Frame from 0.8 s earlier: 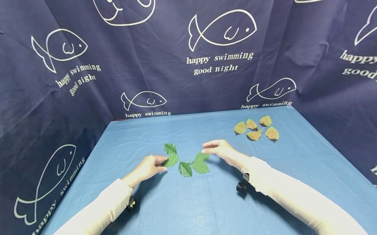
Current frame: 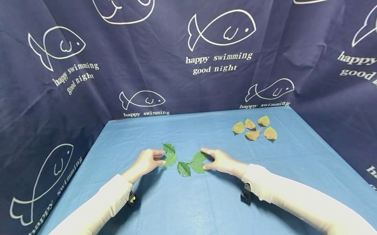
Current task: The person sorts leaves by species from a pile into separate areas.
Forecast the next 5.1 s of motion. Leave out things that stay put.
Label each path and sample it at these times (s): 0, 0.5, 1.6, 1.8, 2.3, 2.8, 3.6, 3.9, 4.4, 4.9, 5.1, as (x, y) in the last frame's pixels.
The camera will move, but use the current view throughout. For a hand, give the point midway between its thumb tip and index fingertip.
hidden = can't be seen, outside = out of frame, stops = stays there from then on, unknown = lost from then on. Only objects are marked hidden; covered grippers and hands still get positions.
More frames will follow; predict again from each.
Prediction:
dark green leaf: (169, 149) (169, 149) (170, 148) (168, 151) (169, 146) (174, 135) (179, 124) (180, 125) stops
left hand: (168, 158) (168, 145) (172, 146) (171, 148) (170, 143) (174, 134) (180, 123) (181, 124) (182, 125) (178, 128) (177, 127)

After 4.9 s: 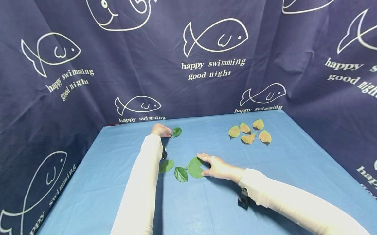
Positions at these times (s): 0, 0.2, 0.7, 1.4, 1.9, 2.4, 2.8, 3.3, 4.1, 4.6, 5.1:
dark green leaf: (181, 174) (181, 174) (181, 174) (181, 174) (181, 174) (181, 174) (181, 176) (181, 178) (182, 181) (185, 170) (180, 154)
left hand: (175, 133) (173, 132) (173, 134) (178, 139) (181, 152) (185, 165) (186, 171) (185, 174) (181, 179) (183, 170) (179, 156)

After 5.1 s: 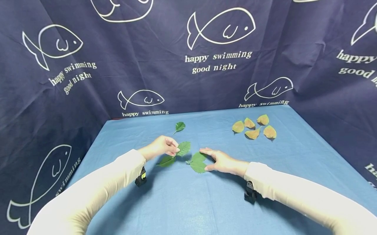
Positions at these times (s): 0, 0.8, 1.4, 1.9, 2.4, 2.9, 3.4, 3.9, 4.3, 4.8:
dark green leaf: (183, 149) (176, 137) (168, 127) (168, 125) (167, 122) (168, 125) stops
left hand: (182, 151) (175, 139) (167, 130) (168, 128) (167, 126) (168, 127) (165, 127) (166, 127) (173, 134) (170, 140)

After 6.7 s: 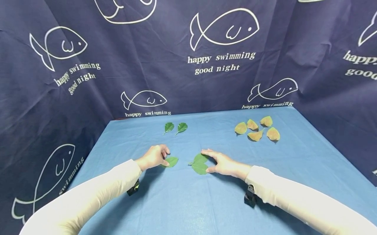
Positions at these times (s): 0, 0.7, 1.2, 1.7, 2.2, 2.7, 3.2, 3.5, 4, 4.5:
light green leaf: (171, 162) (171, 162) (171, 162) (171, 161) (171, 161) (165, 144) (157, 131) (155, 128) stops
left hand: (171, 162) (172, 162) (172, 162) (172, 162) (172, 161) (167, 144) (157, 131) stops

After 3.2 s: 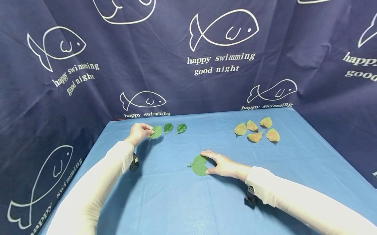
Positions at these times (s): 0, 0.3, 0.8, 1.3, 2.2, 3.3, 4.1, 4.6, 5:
left hand: (156, 132) (154, 128) (155, 130) (155, 129) (148, 130) (163, 133) (194, 162) (200, 167) (199, 166)

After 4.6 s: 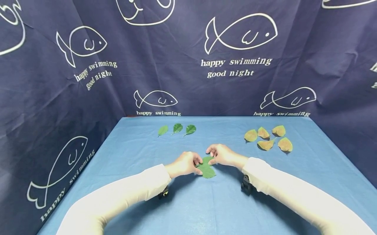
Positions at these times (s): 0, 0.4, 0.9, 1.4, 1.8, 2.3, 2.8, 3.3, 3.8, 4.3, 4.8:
light green leaf: (207, 161) (206, 160) (206, 161) (207, 159) (208, 155) (204, 149) (198, 146) (197, 141) (191, 138) (189, 140) (189, 143)
light green leaf: (207, 171) (207, 171) (207, 171) (203, 169) (198, 165) (185, 152) (176, 144) (173, 142) stops
left hand: (206, 170) (205, 168) (203, 170) (199, 170) (194, 165) (182, 155) (173, 148) (171, 146) stops
right hand: (211, 160) (212, 161) (213, 160) (215, 158) (216, 154) (212, 147) (207, 142) (205, 139) (202, 137) (199, 139) (199, 140)

